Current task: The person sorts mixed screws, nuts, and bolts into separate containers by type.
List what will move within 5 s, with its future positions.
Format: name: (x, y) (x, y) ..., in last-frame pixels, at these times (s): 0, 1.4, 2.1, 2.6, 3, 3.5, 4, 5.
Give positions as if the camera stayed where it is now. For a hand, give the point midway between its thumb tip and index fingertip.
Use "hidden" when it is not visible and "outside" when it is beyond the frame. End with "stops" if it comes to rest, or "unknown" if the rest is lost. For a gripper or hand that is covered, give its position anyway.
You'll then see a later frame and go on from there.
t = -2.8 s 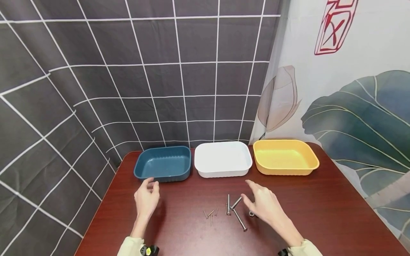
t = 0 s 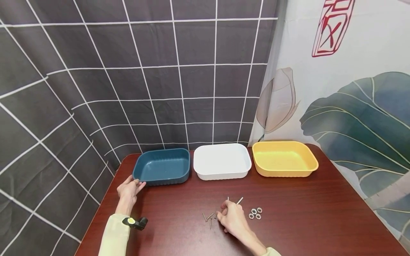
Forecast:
small thin screw: (216, 215) hidden hidden hidden (213, 214) (209, 198) hidden hidden
right hand: (221, 213) (220, 220) (219, 216) (221, 217) (218, 212) (211, 198) (194, 177) (182, 170)

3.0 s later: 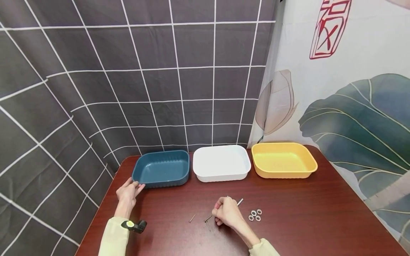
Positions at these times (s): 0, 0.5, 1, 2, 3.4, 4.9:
small thin screw: (213, 215) (209, 200) hidden hidden (180, 174) (180, 174)
right hand: (218, 213) (211, 200) (194, 179) (182, 171) (211, 204) (212, 223)

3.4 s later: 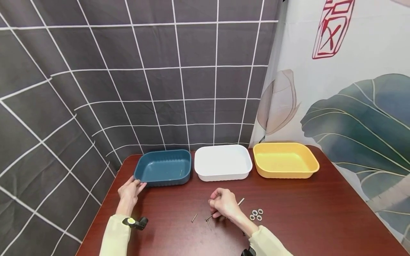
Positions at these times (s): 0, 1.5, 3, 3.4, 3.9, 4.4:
small thin screw: (209, 226) (209, 227) (208, 218) (199, 194) (187, 176) hidden
right hand: (213, 203) (214, 222) (211, 213) (201, 193) (188, 174) (183, 169)

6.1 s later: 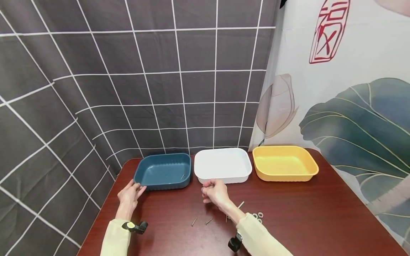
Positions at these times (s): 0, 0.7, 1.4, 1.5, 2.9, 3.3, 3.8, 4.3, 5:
small thin screw: (209, 221) (209, 221) (209, 221) (209, 221) (208, 224) (208, 225) (208, 226) (202, 200) (184, 173)
right hand: (205, 190) (213, 210) (216, 215) (217, 216) (215, 220) (214, 218) (215, 221) (205, 199) (186, 170)

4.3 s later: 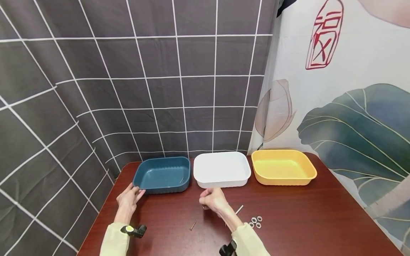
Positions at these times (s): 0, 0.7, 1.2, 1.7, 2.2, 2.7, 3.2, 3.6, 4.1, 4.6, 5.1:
small thin screw: (201, 203) (183, 176) hidden hidden hidden (178, 182) stops
right hand: (204, 202) (186, 173) (183, 171) (190, 179) (199, 203) (199, 219) (197, 224) (197, 224) (199, 225) (199, 222) (201, 219)

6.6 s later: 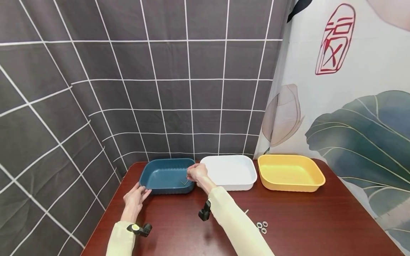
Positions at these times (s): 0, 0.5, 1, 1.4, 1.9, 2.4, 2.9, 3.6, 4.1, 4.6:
long steel bolt: (244, 234) (244, 234) (244, 234) (244, 234) (244, 234) hidden hidden (252, 234) stops
steel hex bolt: (233, 216) (233, 216) (233, 216) (233, 216) (233, 216) (233, 216) (233, 216) (233, 208) stops
right hand: (190, 173) (191, 171) (213, 163) (229, 171) (231, 201) (231, 219) (234, 223) (233, 223) (233, 223) (230, 223)

